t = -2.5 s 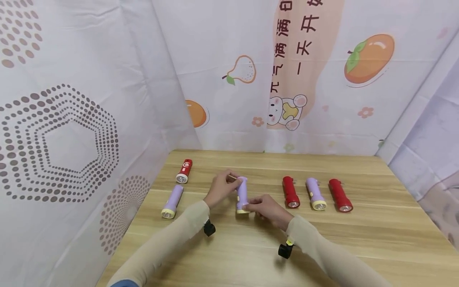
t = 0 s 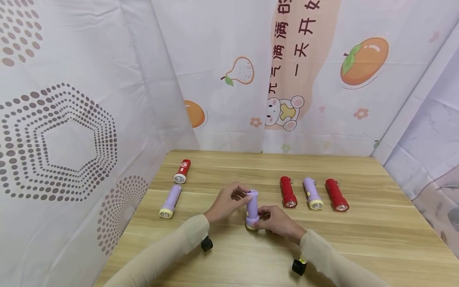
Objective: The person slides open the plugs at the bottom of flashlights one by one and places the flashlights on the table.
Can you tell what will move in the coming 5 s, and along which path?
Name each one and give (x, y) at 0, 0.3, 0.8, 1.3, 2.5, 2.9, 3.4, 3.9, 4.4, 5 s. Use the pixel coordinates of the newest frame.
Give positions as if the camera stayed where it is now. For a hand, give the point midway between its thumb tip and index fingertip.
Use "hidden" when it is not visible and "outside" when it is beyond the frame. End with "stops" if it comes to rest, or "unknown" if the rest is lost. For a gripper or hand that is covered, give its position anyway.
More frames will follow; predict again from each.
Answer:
left hand: (249, 198) (250, 204) (252, 213) (252, 214) (251, 209) stops

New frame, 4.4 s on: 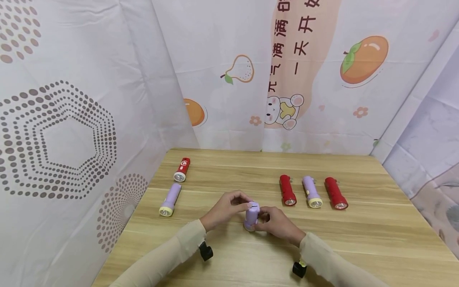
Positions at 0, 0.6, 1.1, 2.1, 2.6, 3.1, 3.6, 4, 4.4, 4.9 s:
purple flashlight with yellow rim: (252, 216) (252, 216) (251, 217) (251, 217) (251, 216) (252, 215) (253, 209) (257, 199) (260, 195) (261, 192)
left hand: (250, 206) (251, 206) (252, 207) (253, 207) (252, 211) (252, 211) (253, 197) (256, 184) (260, 180) (259, 177)
right hand: (250, 223) (250, 224) (250, 223) (249, 222) (250, 225) (249, 225) (252, 221) (258, 213) (261, 208) (262, 205)

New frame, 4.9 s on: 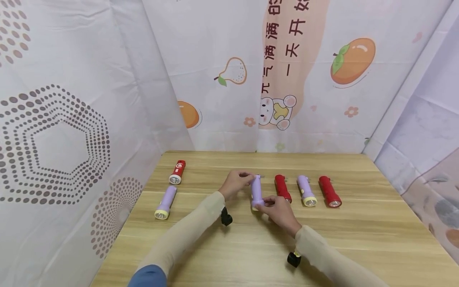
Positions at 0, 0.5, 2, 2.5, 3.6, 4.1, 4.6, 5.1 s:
left hand: (254, 178) (256, 175) (258, 179) (258, 179) (250, 195) (250, 205) (243, 201) (219, 183)
right hand: (257, 206) (259, 201) (260, 196) (260, 195) (270, 199) (267, 208) (261, 209) (242, 207)

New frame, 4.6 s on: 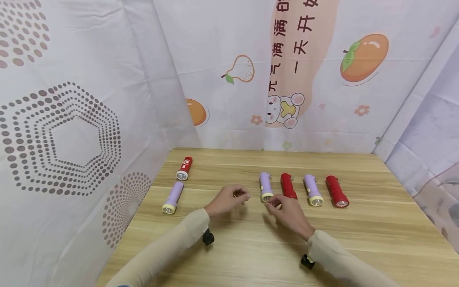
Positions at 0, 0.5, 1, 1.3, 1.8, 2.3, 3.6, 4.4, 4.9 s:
left hand: (248, 198) (225, 180) (196, 171) (182, 171) (170, 177) (171, 180) (175, 181) (175, 186) (175, 188)
right hand: (265, 207) (247, 204) (232, 204) (220, 204) (200, 208) (184, 208) (173, 204) (171, 206) (172, 208)

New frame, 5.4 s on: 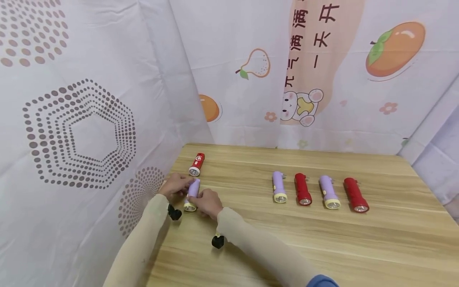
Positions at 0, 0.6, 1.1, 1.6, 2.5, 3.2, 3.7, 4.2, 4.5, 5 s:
purple flashlight with yellow rim: (192, 195) (208, 193) (212, 194) (210, 193) (216, 189) (239, 192) (248, 198) (250, 202) stops
left hand: (190, 183) (200, 179) (215, 184) (214, 187) (214, 176) (236, 179) (246, 183) (249, 187) (249, 188) (249, 193)
right hand: (188, 204) (204, 201) (212, 195) (213, 195) (213, 199) (238, 205) (248, 212) (249, 214) stops

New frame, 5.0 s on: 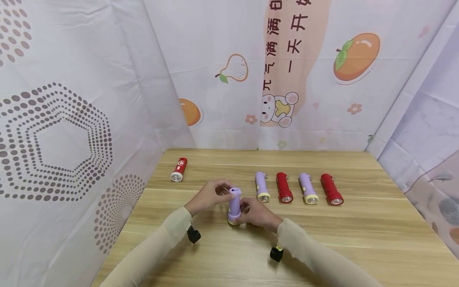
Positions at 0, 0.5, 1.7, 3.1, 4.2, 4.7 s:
left hand: (233, 195) (233, 202) (231, 202) (232, 202) (233, 203) (230, 207)

